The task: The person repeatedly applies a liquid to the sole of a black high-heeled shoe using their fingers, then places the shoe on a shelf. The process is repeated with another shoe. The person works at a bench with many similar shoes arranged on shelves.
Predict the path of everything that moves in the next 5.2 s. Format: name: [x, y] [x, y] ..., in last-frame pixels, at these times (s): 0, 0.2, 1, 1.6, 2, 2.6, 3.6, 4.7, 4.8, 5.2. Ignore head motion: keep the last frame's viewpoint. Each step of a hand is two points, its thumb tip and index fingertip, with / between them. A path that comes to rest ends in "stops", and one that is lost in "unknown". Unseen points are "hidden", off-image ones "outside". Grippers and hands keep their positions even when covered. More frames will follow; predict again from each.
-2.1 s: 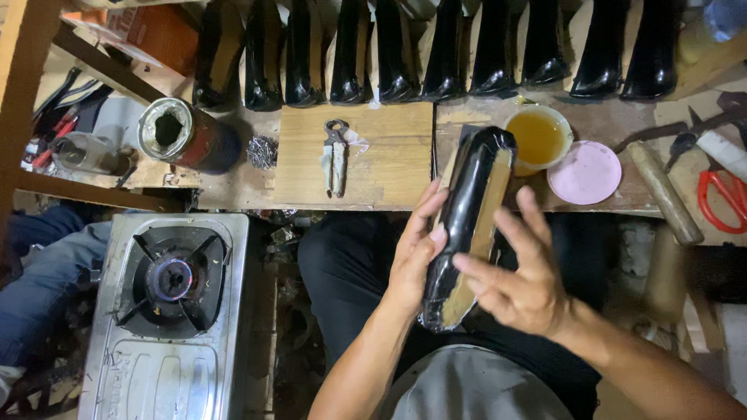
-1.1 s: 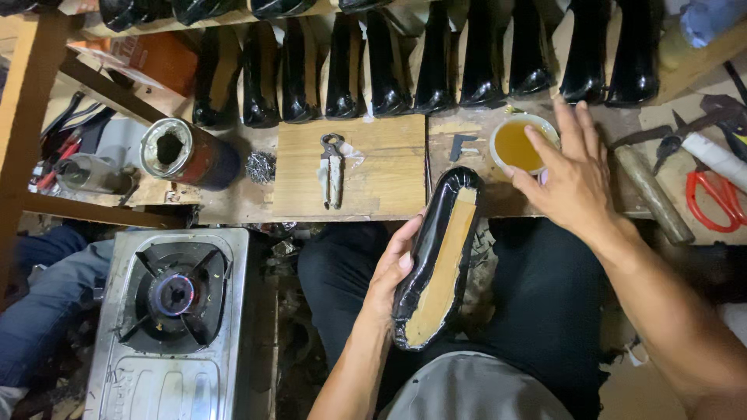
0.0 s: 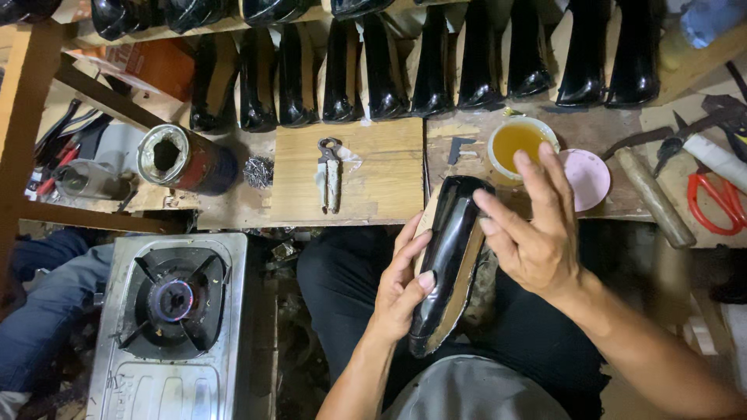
black high-heeled shoe: [449, 264] [449, 263] [438, 269] [410, 244] [454, 294] [437, 218] [445, 192] [484, 204] [484, 209] [489, 214]
left hand: [429, 280]/[432, 236] [430, 280]/[430, 235] [412, 278]/[420, 237] [388, 265]/[373, 204] [365, 268]/[447, 263] [397, 236]/[423, 198] [410, 194]/[432, 166] [449, 228]/[457, 184] [452, 226]/[460, 187] [456, 221]/[469, 194]
right hand: [481, 223]/[474, 199] [482, 223]/[475, 198] [472, 226]/[469, 205] [475, 301]/[467, 241] [516, 248]/[502, 192] [515, 180]/[527, 155] [521, 178]/[533, 175] [478, 301]/[459, 270] [480, 315]/[458, 288] [484, 315]/[463, 297]

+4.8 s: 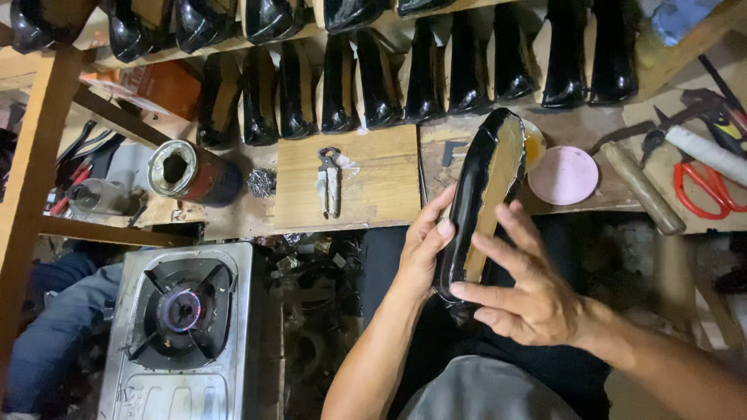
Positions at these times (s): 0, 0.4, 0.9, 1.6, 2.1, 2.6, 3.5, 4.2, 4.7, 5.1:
black high-heeled shoe: [480, 208] [486, 213] [482, 210] [470, 233] [453, 256] [461, 260] [431, 243] [448, 260] [452, 258] [460, 265]
left hand: [449, 224]/[456, 188] [453, 220]/[465, 195] [442, 212]/[470, 188] [421, 262]/[446, 214] [398, 282]/[440, 234] [416, 291]/[443, 240] [395, 266]/[415, 226] [399, 284]/[432, 236] [408, 281]/[436, 234] [416, 284]/[445, 242]
right hand: [480, 308]/[458, 282] [484, 306]/[463, 290] [477, 312]/[457, 287] [485, 270]/[476, 244] [537, 186]/[523, 158] [503, 245]/[487, 222] [475, 269]/[475, 235] [531, 204]/[502, 199] [481, 283]/[463, 263] [504, 223]/[491, 206]

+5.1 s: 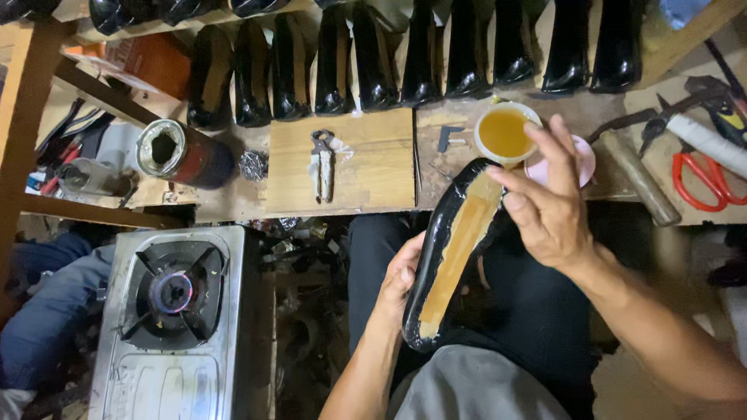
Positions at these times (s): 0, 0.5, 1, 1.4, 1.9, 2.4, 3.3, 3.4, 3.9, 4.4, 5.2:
black high-heeled shoe: [453, 253] [452, 228] [459, 246] [454, 233] [450, 221] [428, 193] outside hidden outside outside outside
left hand: [407, 270]/[439, 229] [413, 242]/[437, 210] [426, 273]/[442, 226] [429, 249]/[436, 214] [427, 231]/[431, 204] [423, 220]/[394, 187] [264, 128]/[288, 83] [203, 55]/[234, 9] outside outside outside/[360, 38]
right hand: [498, 211]/[485, 194] [461, 283]/[449, 258] [502, 208]/[495, 184] [468, 266]/[462, 235] [467, 319]/[447, 290] [451, 293]/[483, 219] [506, 194]/[551, 132] [525, 175]/[564, 123] [557, 170]/[576, 139] [564, 131]/[580, 103] [558, 116]/[571, 97]

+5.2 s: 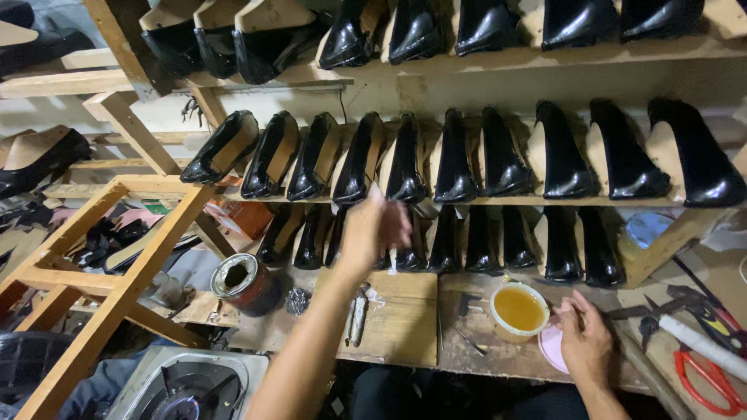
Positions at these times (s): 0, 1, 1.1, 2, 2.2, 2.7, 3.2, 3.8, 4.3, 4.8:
left hand: [373, 193]/[402, 220] [437, 304]/[433, 310] [438, 307]/[433, 313] [427, 295]/[423, 300] [427, 295]/[422, 300] [427, 297]/[422, 302] [426, 304]/[422, 308] [426, 306]/[423, 309] stops
right hand: [565, 302]/[574, 287] [565, 302]/[576, 289] [564, 302]/[576, 289] [547, 297]/[557, 282] [548, 296]/[555, 284] [550, 300]/[552, 288] [552, 307]/[555, 296] [569, 307]/[563, 295] [570, 304]/[565, 294] [562, 304]/[566, 292]

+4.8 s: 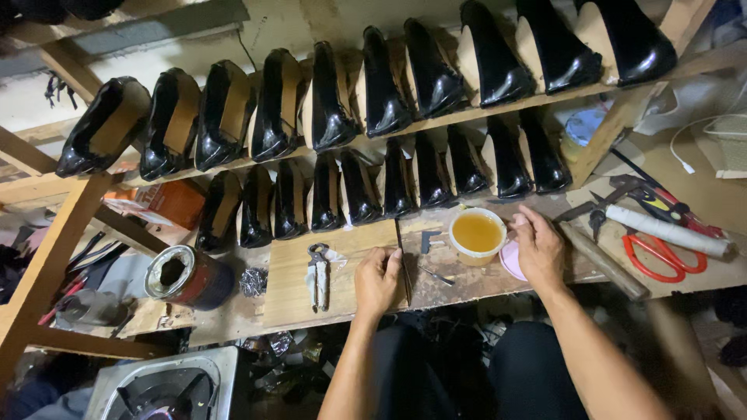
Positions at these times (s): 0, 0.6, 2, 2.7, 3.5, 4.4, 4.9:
black high-heeled shoe: [84, 8] hidden outside [372, 344] [423, 388] [448, 393] [458, 406]
left hand: [398, 252]/[396, 257] outside outside [362, 355]/[378, 328] [393, 379]/[407, 344] [423, 383]/[427, 327] [435, 394]/[440, 334]
right hand: [519, 218]/[521, 206] [511, 217]/[520, 197] [513, 218]/[515, 207] [529, 204]/[527, 189] [463, 259]/[474, 225] [473, 316]/[465, 310] [470, 340]/[448, 316]

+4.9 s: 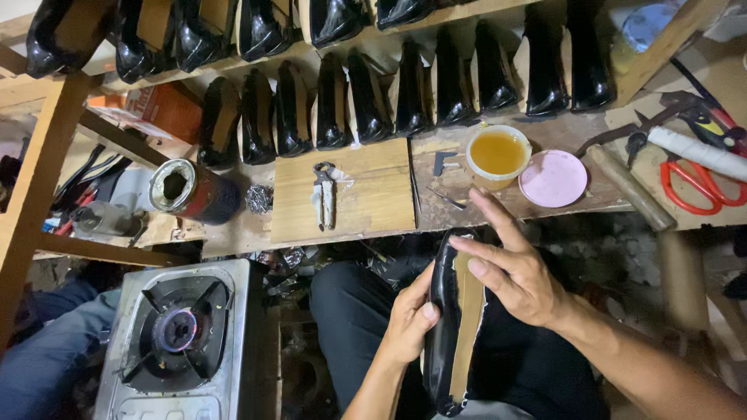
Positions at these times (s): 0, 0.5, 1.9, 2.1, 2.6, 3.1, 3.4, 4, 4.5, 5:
black high-heeled shoe: [455, 321] [462, 325] [446, 302] [455, 307] [457, 295] [457, 285] [461, 307] [425, 276] [442, 252] [455, 256]
left hand: [435, 309]/[445, 256] [437, 306]/[450, 260] [421, 288]/[431, 250] [432, 290]/[441, 252] [434, 277]/[441, 240] [430, 271]/[437, 235] [434, 295]/[446, 253] [391, 281]/[413, 238] [415, 262]/[418, 222] [427, 258]/[432, 223]
right hand: [474, 263]/[454, 240] [472, 283]/[452, 269] [480, 271]/[466, 261] [469, 292]/[449, 273] [473, 304]/[454, 290] [463, 360]/[443, 343] [476, 272]/[462, 257] [483, 180]/[501, 160] [456, 350]/[434, 320] [465, 341]/[445, 321]

